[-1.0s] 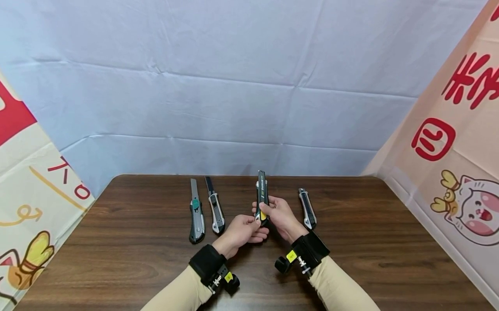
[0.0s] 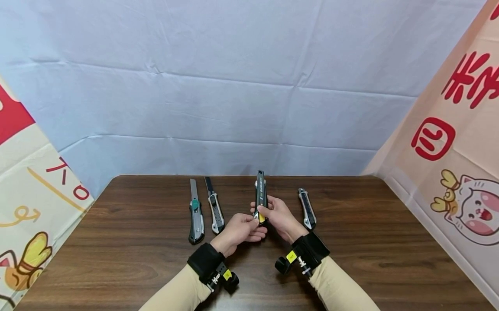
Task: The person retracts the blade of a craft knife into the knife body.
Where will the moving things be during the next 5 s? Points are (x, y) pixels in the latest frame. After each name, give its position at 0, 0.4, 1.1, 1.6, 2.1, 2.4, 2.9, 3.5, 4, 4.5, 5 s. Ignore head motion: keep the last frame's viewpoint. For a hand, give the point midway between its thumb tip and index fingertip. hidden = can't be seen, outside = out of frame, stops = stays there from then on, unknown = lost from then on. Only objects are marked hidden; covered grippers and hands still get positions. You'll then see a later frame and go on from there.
black craft knife with yellow slider: (261, 198) (261, 198) (276, 200) (291, 203) (290, 207) stops
left hand: (267, 223) (267, 222) (282, 223) (294, 226) (285, 223) (282, 223) (280, 222) (276, 222) (250, 212) (220, 211) (229, 214)
right hand: (263, 202) (263, 201) (280, 206) (300, 205) (296, 210) (294, 212) (294, 213) (296, 210) (274, 204) (253, 209) (257, 208)

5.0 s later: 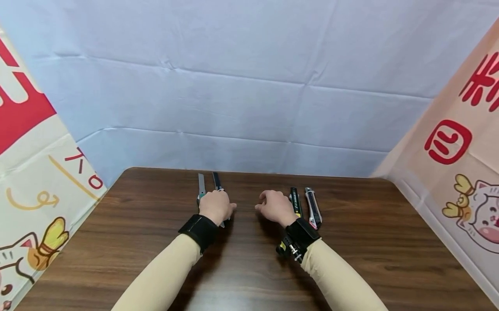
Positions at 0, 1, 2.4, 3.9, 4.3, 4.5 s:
white craft knife with dark blade: (221, 200) (227, 196) (267, 204) (270, 209) stops
left hand: (235, 207) (237, 209) (270, 215) (273, 225) stops
right hand: (263, 202) (265, 203) (267, 199) (272, 194) stops

